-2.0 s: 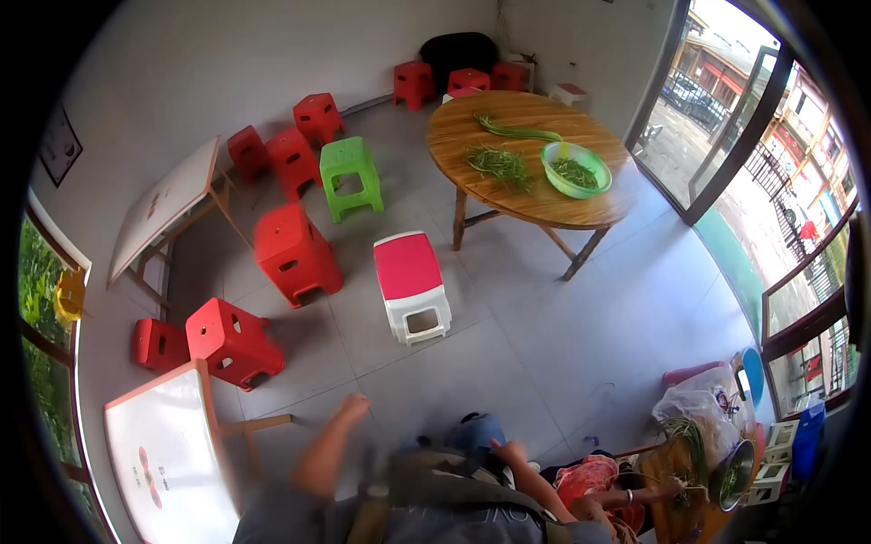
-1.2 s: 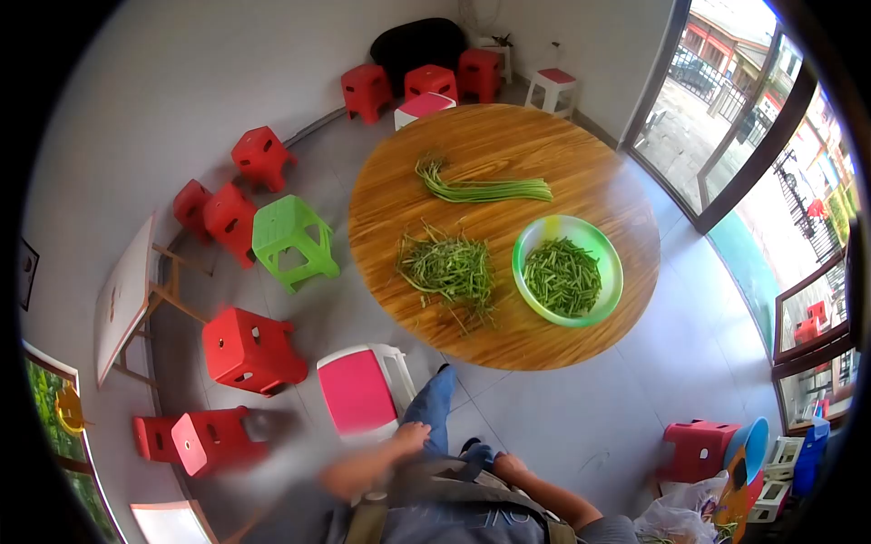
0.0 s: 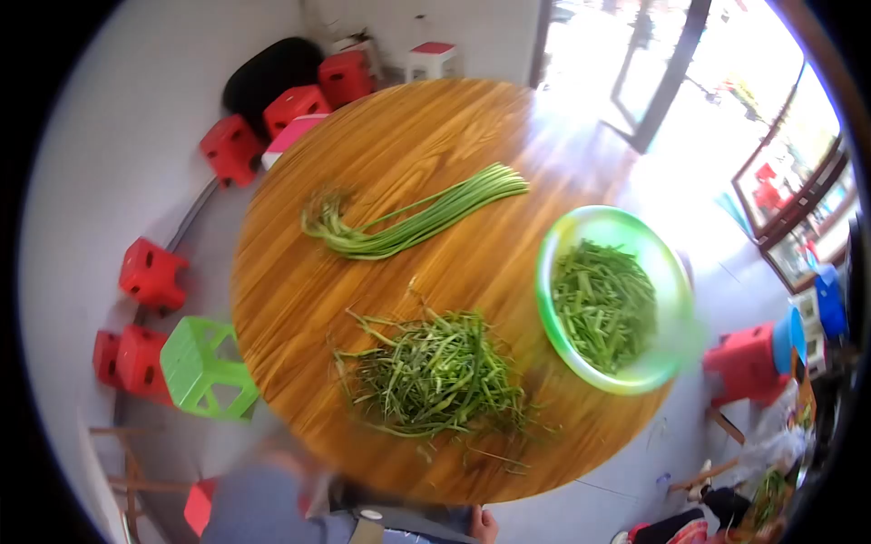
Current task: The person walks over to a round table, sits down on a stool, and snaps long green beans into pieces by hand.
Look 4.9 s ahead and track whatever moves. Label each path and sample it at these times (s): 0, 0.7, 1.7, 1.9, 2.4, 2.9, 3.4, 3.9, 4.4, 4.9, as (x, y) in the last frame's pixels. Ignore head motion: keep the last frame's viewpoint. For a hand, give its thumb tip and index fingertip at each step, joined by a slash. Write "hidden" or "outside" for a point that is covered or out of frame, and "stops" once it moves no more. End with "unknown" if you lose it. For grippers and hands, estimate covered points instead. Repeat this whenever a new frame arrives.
green bean stalk: hidden hidden hidden hidden hidden hidden hidden hidden (467, 382) (431, 404)
left hand: (384, 464)/(381, 462) (324, 469)/(324, 467) (352, 433)/(352, 429) (358, 440)/(358, 431) (395, 480)/(391, 454) (393, 475)/(376, 445) (390, 492)/(366, 457) outside (419, 377)/(434, 383) (401, 349)/(428, 360)
right hand: (477, 509)/(472, 519) (445, 490)/(445, 491) (467, 518)/(461, 522) (481, 511)/(481, 513) (432, 500)/(454, 490) (444, 512)/(473, 509) (446, 497)/(474, 488) (472, 523)/(481, 520) (461, 401)/(478, 395) (431, 450)/(442, 443)

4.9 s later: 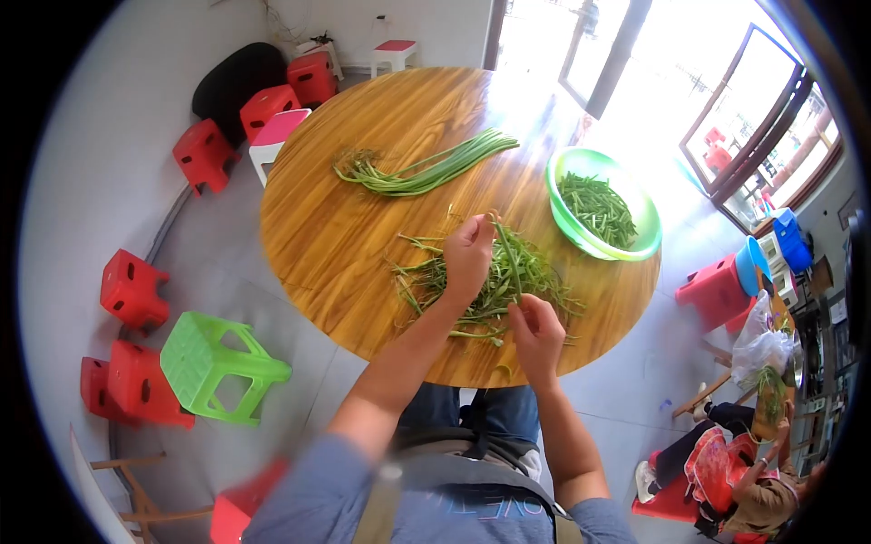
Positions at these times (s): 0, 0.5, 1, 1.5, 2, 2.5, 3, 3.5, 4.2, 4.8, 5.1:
green bean stalk: (510, 261) (526, 270) (566, 305) (543, 368) (495, 334) (480, 318) (481, 316) (480, 312) (483, 307) (488, 313) (493, 321)
left hand: (488, 215)/(501, 230) (511, 242)/(517, 251) (477, 288)/(477, 287) (461, 240)/(443, 239) (530, 273)/(538, 282) (503, 255)/(512, 260) (507, 264)/(508, 276) (495, 248)/(505, 258) (501, 252)/(517, 258) (513, 263)/(521, 273) (520, 272)/(529, 283)
right hand: (513, 309)/(520, 300) (514, 317)/(521, 308) (586, 295)/(580, 286) (553, 312)/(542, 306) (555, 282)/(539, 279) (523, 240)/(516, 236) (517, 253)/(514, 245) (519, 254)/(519, 245) (535, 243)/(530, 245) (527, 258)/(525, 257) (541, 257)/(541, 253)

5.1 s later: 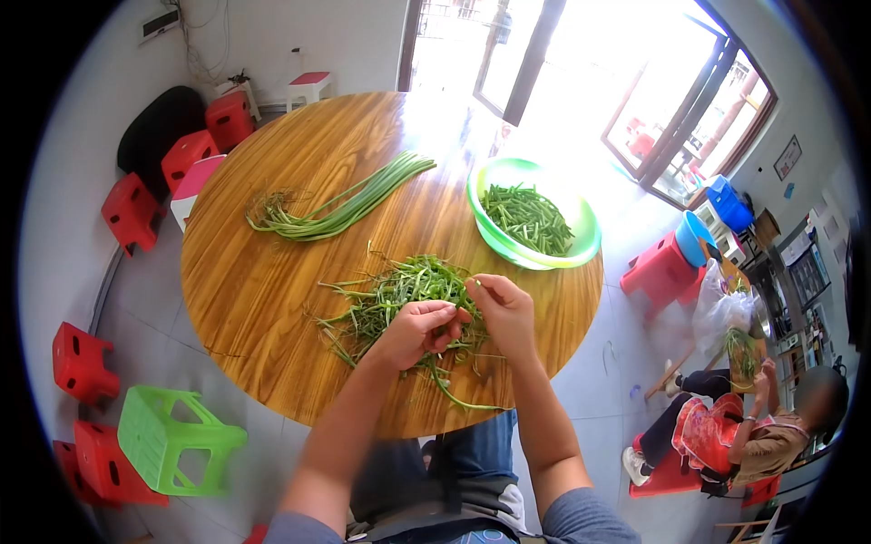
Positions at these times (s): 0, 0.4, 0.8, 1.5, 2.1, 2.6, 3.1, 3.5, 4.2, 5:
green bean stalk: (433, 364) (431, 359) (416, 346) (400, 358) (415, 342) (413, 345) (409, 341) (411, 353) (397, 341) (387, 317)
left hand: (453, 307)/(465, 316) (432, 299)/(445, 301) (399, 274)/(415, 274) (395, 276)/(413, 291) (419, 290)/(433, 300) (416, 290)/(421, 302) (390, 271)/(409, 273) (411, 280)/(418, 292) (425, 284)/(430, 292) (344, 264)/(357, 263)
right hand: (473, 285)/(473, 281) (453, 327)/(450, 316) (484, 438)/(477, 435) (470, 279)/(471, 273) (447, 259)/(435, 262) (423, 294)/(422, 285) (482, 249)/(483, 245) (431, 275)/(425, 271) (434, 272)/(432, 277) (538, 242)/(528, 252)

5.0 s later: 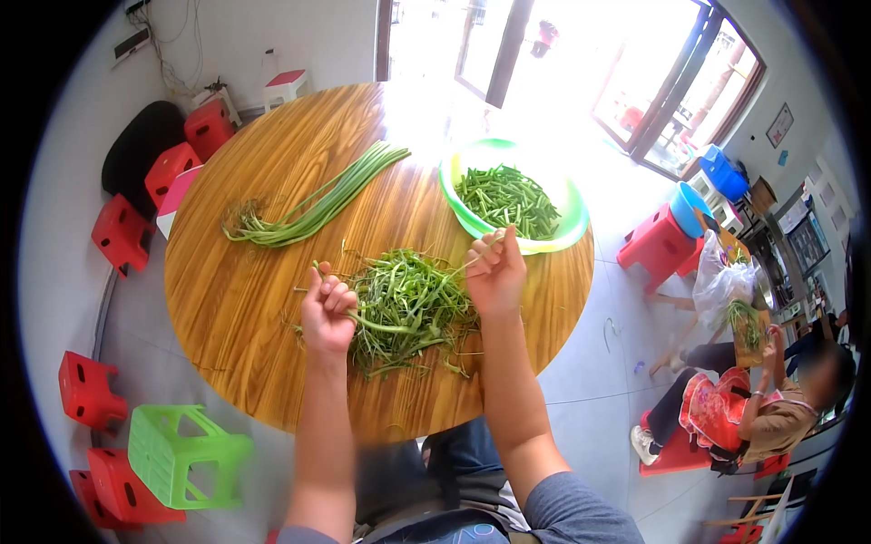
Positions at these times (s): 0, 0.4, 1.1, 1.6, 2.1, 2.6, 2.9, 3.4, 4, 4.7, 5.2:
green bean stalk: (361, 320) (367, 336) (386, 342) (385, 336) (379, 343) (382, 337) (390, 327) (403, 325) (372, 287) (403, 313) (390, 320)
left hand: (312, 269)/(325, 266) (345, 273)/(366, 267) (381, 284)/(396, 289) (386, 290)/(398, 298) (384, 289)/(393, 298) (376, 283)/(398, 283) (386, 290)/(403, 280) (401, 296)/(420, 299) (360, 277)/(384, 276) (399, 292)/(415, 303) (394, 293)/(403, 309)
right hand: (515, 228)/(504, 240) (414, 265)/(415, 246) (410, 263)/(400, 263) (411, 262)/(400, 261) (392, 291)/(385, 278) (466, 230)/(478, 215) (416, 261)/(417, 254) (409, 269)/(410, 263) (411, 285)/(420, 286) (420, 254)/(402, 267) (383, 297)/(380, 285)

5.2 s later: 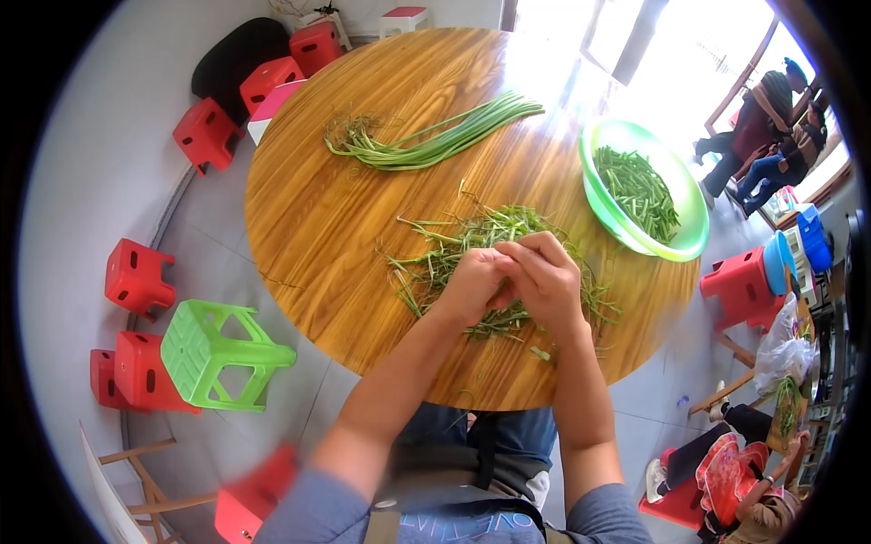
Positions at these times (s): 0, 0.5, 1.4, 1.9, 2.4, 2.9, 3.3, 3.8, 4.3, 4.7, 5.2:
green bean stalk: (506, 283) (504, 271) (514, 274) (499, 249) (525, 268) (504, 268) (500, 262) (484, 231) hidden hidden hidden
left hand: (517, 255)/(522, 275) (509, 237)/(531, 249) (516, 244)/(532, 248) (495, 228)/(519, 228) (526, 256)/(537, 268) (512, 252)/(517, 266) (502, 249)/(509, 265) (478, 225)/(500, 232) (520, 252)/(509, 218) (509, 214)/(507, 196) (478, 159)/(475, 146)
right hand: (509, 257)/(510, 243) (579, 220)/(581, 211) (526, 248)/(530, 245) (528, 260)/(526, 245) (560, 226)/(544, 229) (522, 255)/(523, 243) (518, 258)/(519, 246) (565, 228)/(571, 222) (619, 218)/(645, 205) (574, 219)/(582, 205) (573, 221)/(581, 206)

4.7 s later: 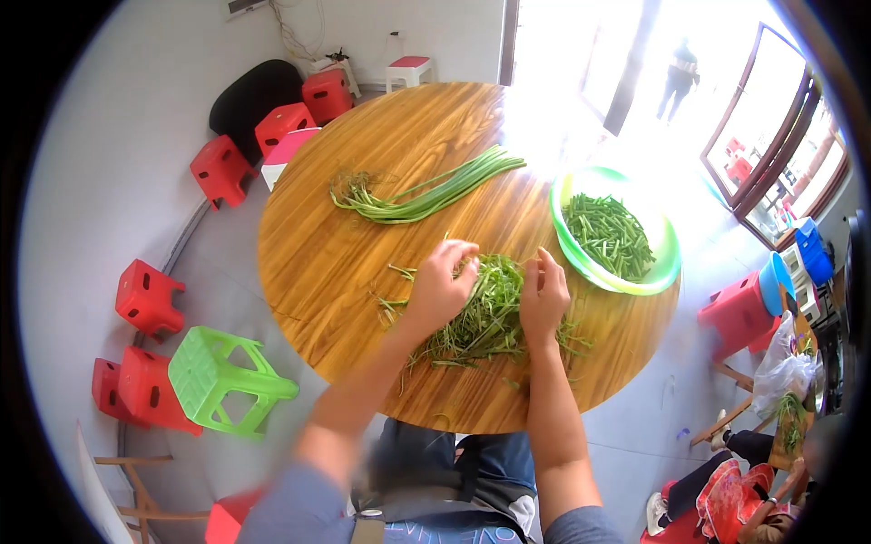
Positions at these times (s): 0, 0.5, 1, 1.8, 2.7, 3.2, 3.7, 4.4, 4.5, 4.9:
long green bean stalk: hidden hidden (457, 192) (403, 16) (475, 327) (443, 291) (408, 309) (402, 305) (405, 304) (410, 305)
left hand: (474, 262)/(473, 247) (461, 212)/(459, 200) (460, 206)/(450, 203) (397, 27)/(393, 29) (460, 334)/(461, 327) (498, 306)/(494, 288) (524, 294)/(528, 288) (517, 293)/(518, 287) stops
right hand: (534, 264)/(542, 251) (535, 265)/(542, 251) (532, 263)/(536, 255) (537, 264)/(542, 257) (586, 264)/(557, 243) (568, 259)/(548, 279) (570, 264)/(555, 256) (561, 265)/(537, 255) (561, 266)/(535, 257) (546, 268)/(527, 264)

